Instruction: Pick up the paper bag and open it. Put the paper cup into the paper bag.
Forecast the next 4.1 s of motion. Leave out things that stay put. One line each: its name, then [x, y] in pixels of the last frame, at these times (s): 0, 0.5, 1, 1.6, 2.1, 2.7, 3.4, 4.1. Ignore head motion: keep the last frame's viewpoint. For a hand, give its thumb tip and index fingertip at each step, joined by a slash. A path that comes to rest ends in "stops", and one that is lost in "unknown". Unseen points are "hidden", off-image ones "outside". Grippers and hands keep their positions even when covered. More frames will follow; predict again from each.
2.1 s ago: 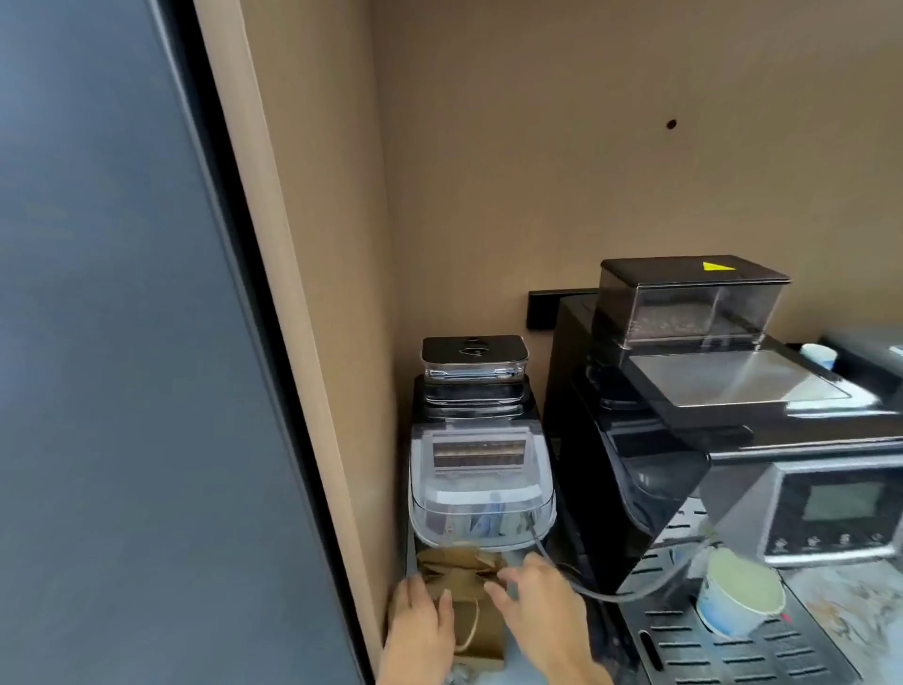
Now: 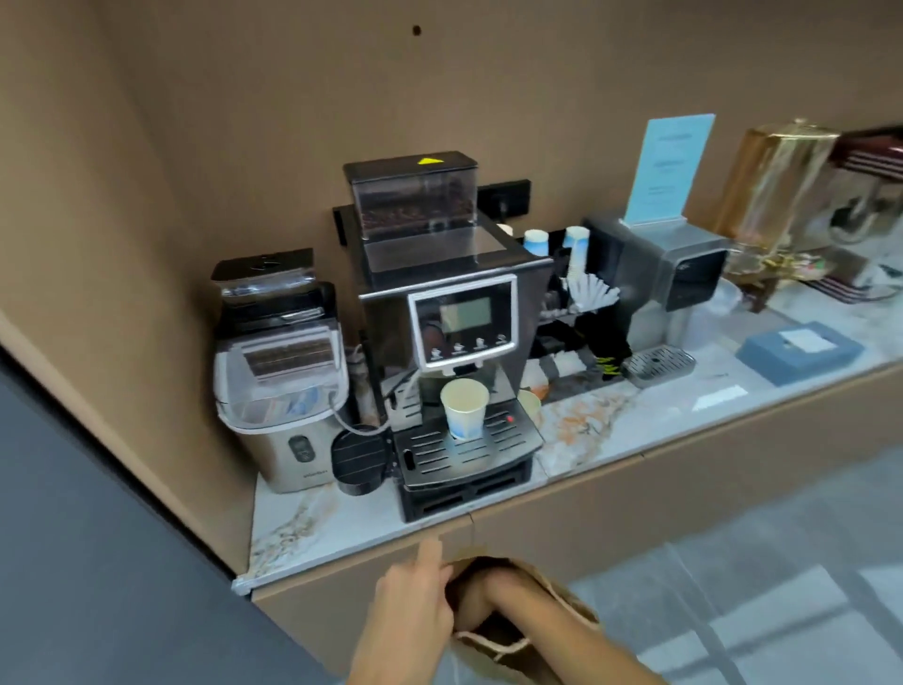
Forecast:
brown paper bag: [511, 621] [642, 522] [634, 400] [612, 370] [623, 348] [619, 344] stops
blue and white paper cup: [505, 230] [505, 230] [505, 230] [505, 230] [505, 230] [507, 233] [510, 203] [602, 234]
left hand: [445, 565]/[436, 555] [569, 503]/[590, 494] [587, 392]/[596, 375] [582, 371]/[584, 346] [603, 350]/[596, 324] [605, 353]/[590, 329] [604, 353]/[591, 325] [594, 351]/[582, 327]

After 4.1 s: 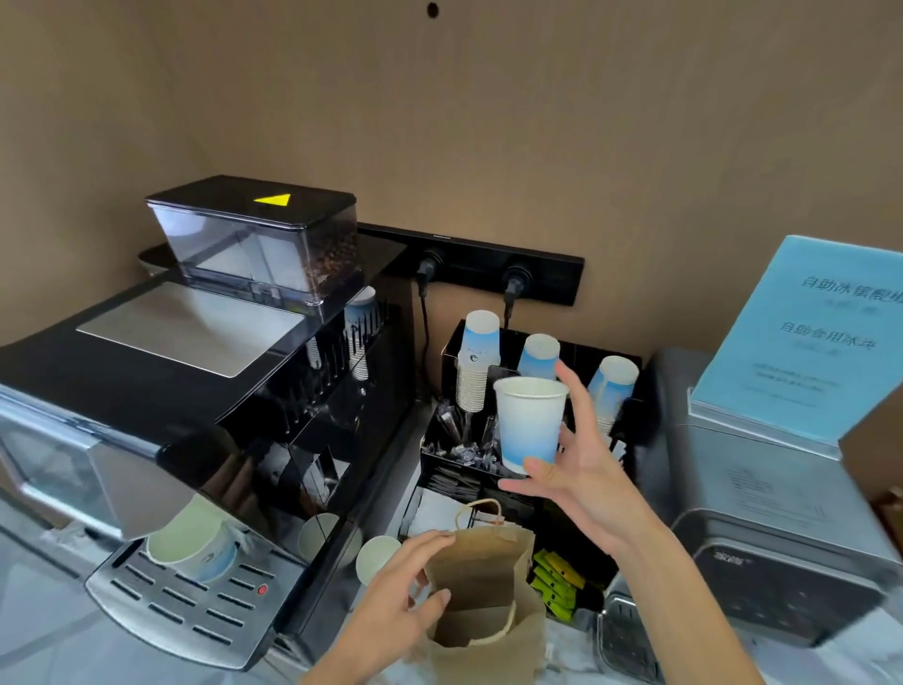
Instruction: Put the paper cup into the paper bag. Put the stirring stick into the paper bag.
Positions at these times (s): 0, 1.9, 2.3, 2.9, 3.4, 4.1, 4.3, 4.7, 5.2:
brown paper bag: [484, 605] [508, 631] [514, 627] [515, 622] [516, 616] [520, 616] [519, 615] [522, 619] [524, 624]
blue and white paper cup: [529, 422] hidden [488, 632] [497, 626] stops
wrapped dark stirring stick: hidden hidden hidden hidden [448, 426] [455, 424] [452, 424] [463, 432] [475, 433]
left hand: [449, 589]/[459, 537] [464, 644]/[487, 554] [473, 648]/[493, 554] [481, 635]/[492, 548] [485, 636]/[495, 547] [484, 637]/[496, 550] stops

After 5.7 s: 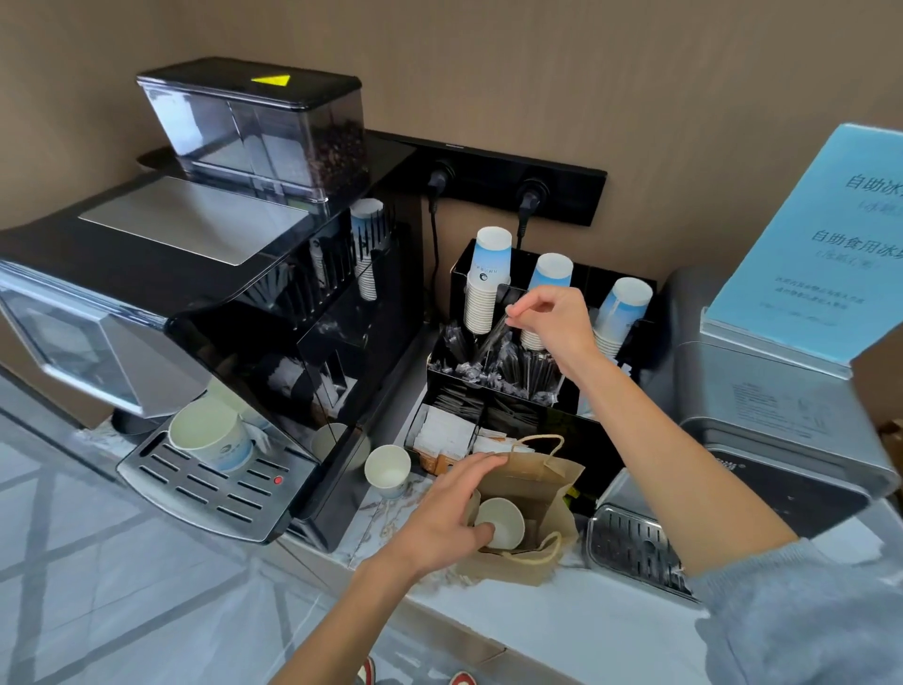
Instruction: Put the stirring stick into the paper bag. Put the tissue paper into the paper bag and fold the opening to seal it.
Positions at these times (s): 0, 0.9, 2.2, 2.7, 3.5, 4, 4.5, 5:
brown paper bag: [522, 518] [520, 519] [525, 528] [528, 522] [549, 532] [577, 542] [586, 548] [585, 547]
wrapped dark stirring stick: [491, 343] [566, 342] hidden hidden hidden hidden hidden hidden
white tissue paper: hidden hidden hidden hidden outside outside outside [885, 601]
left hand: [490, 526]/[508, 455] [490, 530]/[507, 458] [496, 531]/[499, 455] [491, 541]/[513, 458] [519, 547]/[551, 471] [548, 543]/[565, 478] [556, 552]/[570, 486] [554, 557]/[574, 484]
right hand: [514, 318]/[510, 315] [620, 276]/[607, 289] [510, 523]/[497, 534] [495, 536]/[484, 506] [612, 544]/[600, 516] outside outside [872, 598]/[830, 567]

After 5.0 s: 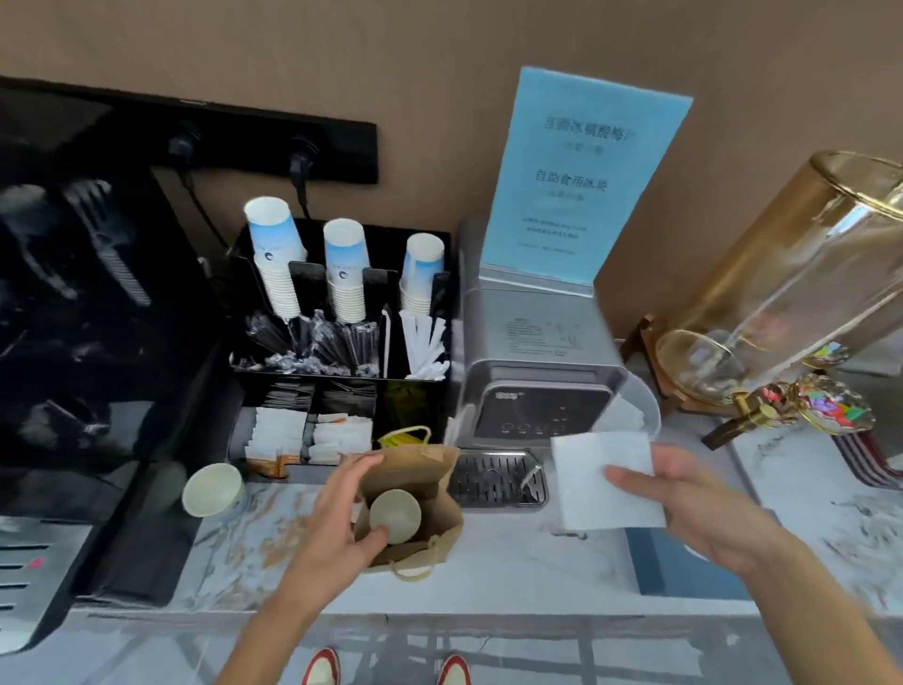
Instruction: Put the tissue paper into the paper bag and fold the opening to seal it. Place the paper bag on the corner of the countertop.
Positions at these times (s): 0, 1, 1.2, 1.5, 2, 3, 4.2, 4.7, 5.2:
brown paper bag: [409, 508] [406, 498] [403, 501] [388, 503] [399, 497] [391, 517] [381, 528] [368, 543] [386, 551]
white tissue paper: [607, 480] [461, 495] [438, 497] [408, 500] [408, 500] hidden hidden hidden hidden
left hand: [386, 527]/[388, 454] [377, 524]/[375, 446] [378, 516]/[378, 443] [362, 478]/[366, 436] [369, 534]/[368, 491] [361, 511]/[388, 496] [372, 525]/[376, 506] [354, 538]/[357, 532] [364, 547]/[368, 543]
right hand: [608, 477]/[585, 460] [409, 514]/[415, 511] [399, 512]/[406, 507] [455, 461]/[433, 465] [417, 534]/[421, 475] [439, 511]/[443, 501] [395, 536]/[399, 515] [372, 542]/[384, 535] [419, 570]/[436, 546]

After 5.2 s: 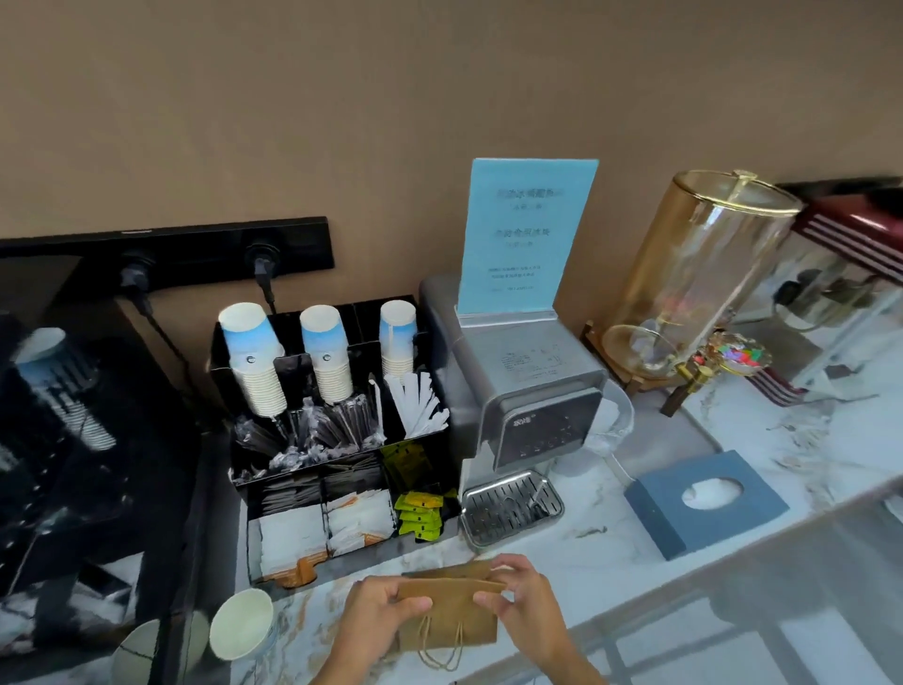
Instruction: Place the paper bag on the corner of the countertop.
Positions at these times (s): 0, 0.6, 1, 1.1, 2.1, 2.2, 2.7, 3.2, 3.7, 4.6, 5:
brown paper bag: [449, 609] [670, 543] outside outside outside outside outside outside outside outside outside
left hand: [429, 612]/[434, 605] [640, 494]/[650, 496] outside outside outside outside outside outside outside outside outside
right hand: [484, 614]/[490, 585] [740, 503]/[715, 522] outside outside outside outside outside outside outside outside outside

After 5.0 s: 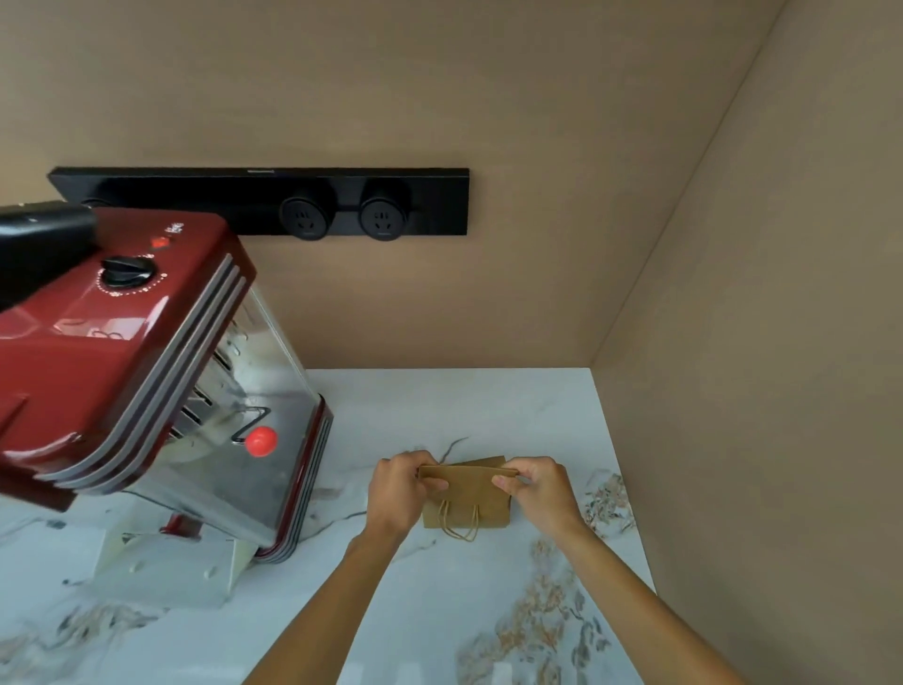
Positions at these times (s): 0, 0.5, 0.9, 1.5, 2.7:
brown paper bag: [467, 494] [463, 503] [461, 502] [464, 508] [465, 513]
left hand: [442, 488]/[441, 485] [437, 508]/[446, 493] [439, 504]/[443, 495] [451, 486]/[457, 479] [439, 479]/[454, 483]
right hand: [495, 479]/[491, 482] [492, 507]/[490, 485] [491, 496]/[494, 491] [487, 486]/[513, 502] [488, 486]/[487, 497]

